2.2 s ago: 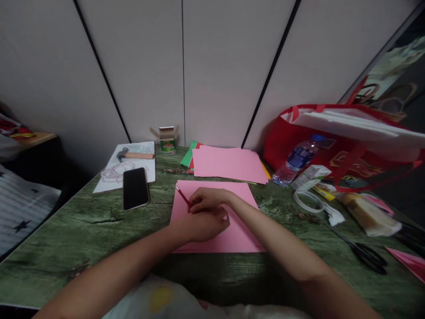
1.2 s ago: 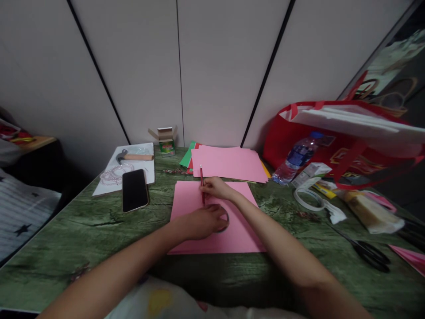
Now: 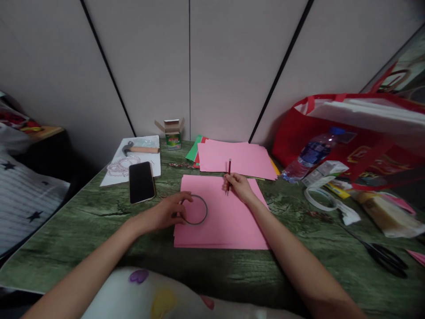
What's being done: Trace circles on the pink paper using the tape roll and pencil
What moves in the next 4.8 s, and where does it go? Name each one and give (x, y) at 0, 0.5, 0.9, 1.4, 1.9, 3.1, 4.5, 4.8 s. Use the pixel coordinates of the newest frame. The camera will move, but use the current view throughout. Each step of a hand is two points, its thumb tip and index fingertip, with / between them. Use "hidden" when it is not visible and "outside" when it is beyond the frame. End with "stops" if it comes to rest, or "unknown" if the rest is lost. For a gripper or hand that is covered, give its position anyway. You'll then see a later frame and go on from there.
red pencil: (228, 177) (228, 177) (223, 186) (223, 198) (223, 198) (223, 199) (223, 197) (225, 196)
left hand: (186, 219)/(184, 221) (182, 228)/(193, 194) (183, 228)/(194, 197) (184, 227)/(194, 199) (183, 227)/(194, 199) (184, 226)/(194, 198) (183, 225)/(191, 191) (186, 225)/(196, 196)
right hand: (226, 175)/(227, 179) (225, 176)/(227, 179) (220, 185)/(224, 190) (216, 199)/(220, 208) (215, 201)/(220, 209) (215, 201)/(221, 208) (217, 198)/(218, 205) (220, 196)/(221, 203)

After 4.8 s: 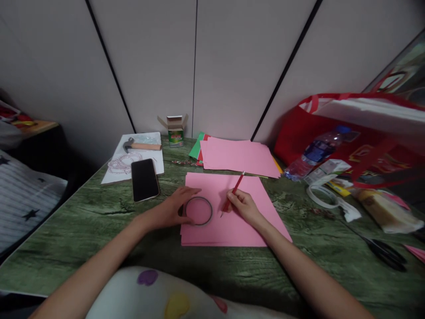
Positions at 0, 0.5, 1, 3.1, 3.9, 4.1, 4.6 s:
red pencil: (232, 193) (223, 176) (192, 181) (229, 188) (237, 199) (239, 204) (235, 232)
left hand: (194, 223)/(203, 193) (201, 221)/(219, 221) (199, 223)/(218, 222) (199, 219)/(205, 226) stops
right hand: (228, 193)/(227, 201) (217, 177)/(216, 181) (189, 185)/(188, 183) (225, 187)/(220, 190) (231, 197)/(226, 199) (231, 202)/(229, 206) (226, 230)/(228, 234)

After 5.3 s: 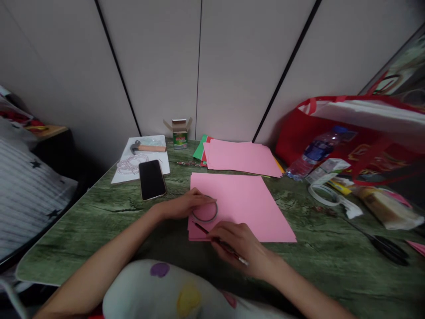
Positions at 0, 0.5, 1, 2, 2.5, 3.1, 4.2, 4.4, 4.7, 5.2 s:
thin tape roll: (204, 209) (204, 208) (204, 209) (204, 208) (204, 205) (203, 208) (204, 209) (204, 209) (205, 205) (185, 174)
red pencil: (221, 244) (211, 242) (231, 244) (192, 227) (184, 221) (210, 223) (229, 200) (221, 209) (218, 205) (271, 187)
left hand: (202, 206)/(218, 203) (204, 205)/(217, 202) (203, 206)/(218, 203) (194, 199)/(211, 191) (194, 203)/(211, 193) (195, 199)/(211, 192) (194, 197)/(210, 189) (194, 197)/(210, 188) (202, 207)/(209, 201) (190, 180)/(189, 182)
right hand: (216, 244)/(208, 241) (209, 240)/(207, 242) (227, 242)/(226, 245) (195, 235)/(191, 228) (188, 224)/(186, 218) (205, 222)/(201, 222) (226, 215)/(218, 214) (226, 222)/(218, 225) (223, 216)/(217, 221) (264, 197)/(262, 194)

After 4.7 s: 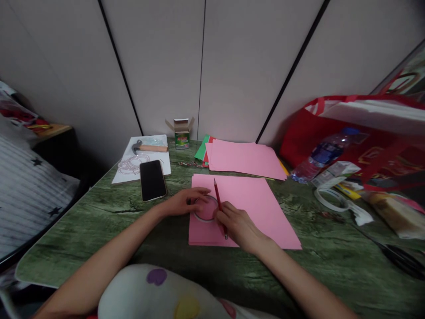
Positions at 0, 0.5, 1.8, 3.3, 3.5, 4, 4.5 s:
thin tape roll: (206, 208) (186, 175) (187, 178) (199, 185) (201, 189) (215, 193) (216, 190)
red pencil: (220, 208) (275, 190) (291, 189) (279, 143) (252, 151) (253, 177) (247, 176)
pink paper sheet: (236, 210) (236, 210) (236, 207) (244, 157) stops
left hand: (203, 210)/(211, 204) (191, 181)/(190, 183) (193, 186)/(193, 186) (200, 196)/(201, 194) (205, 201)/(204, 199) (218, 203)/(219, 204) (217, 205)/(227, 197)
right hand: (224, 219)/(218, 225) (268, 200)/(266, 197) (277, 199)/(279, 198) (276, 144)/(279, 142) (247, 157)/(244, 152) (246, 184)/(243, 181) (241, 182)/(237, 182)

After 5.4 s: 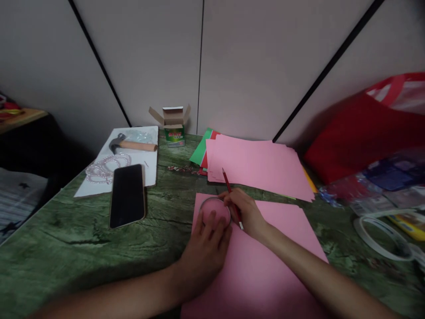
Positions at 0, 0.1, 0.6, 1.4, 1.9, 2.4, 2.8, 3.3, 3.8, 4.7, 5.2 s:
red pencil: (232, 198) (232, 199) (232, 197) (217, 177) (200, 182) (189, 185) (190, 182) (218, 172) (243, 179) (250, 192) (261, 214)
left hand: (220, 244)/(231, 228) (221, 246)/(231, 229) (223, 247)/(230, 229) (225, 246)/(229, 227) (226, 248)/(230, 227) (224, 248)/(230, 226) (224, 247)/(230, 226) (219, 242)/(228, 226) (208, 232)/(228, 222) (212, 221)/(220, 223) (216, 225)/(223, 225)
right hand: (230, 204)/(226, 208) (229, 204)/(225, 209) (228, 202)/(220, 199) (210, 178)/(207, 186) (194, 199)/(195, 195) (190, 207)/(190, 205) (191, 204)/(192, 202) (208, 188)/(209, 187) (224, 190)/(226, 191) (228, 196)/(229, 199) (236, 216)/(239, 220)

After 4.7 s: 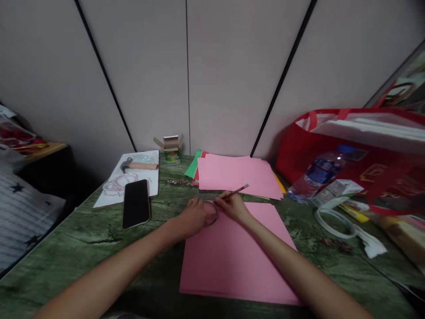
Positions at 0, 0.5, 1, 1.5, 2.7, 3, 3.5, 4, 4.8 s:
thin tape roll: (207, 214) (207, 214) (206, 214) (206, 214) (206, 215) (206, 215) (206, 215) (206, 213) (215, 206)
red pencil: (232, 194) (239, 209) (232, 253) (201, 247) (215, 252) (227, 252) (241, 237) (271, 230) (284, 235)
left hand: (204, 219)/(211, 221) (206, 220)/(213, 221) (202, 222)/(215, 211) (203, 221)/(215, 211) (202, 221)/(213, 214) (202, 220)/(214, 214) (204, 220)/(214, 214) (199, 219)/(206, 217) (209, 229)/(217, 216)
right hand: (215, 199)/(217, 202) (221, 212)/(224, 216) (214, 243)/(208, 239) (201, 244)/(194, 226) (211, 251)/(203, 239) (220, 251)/(210, 244) (233, 235)/(227, 232) (262, 228)/(251, 219) (275, 238)/(269, 223)

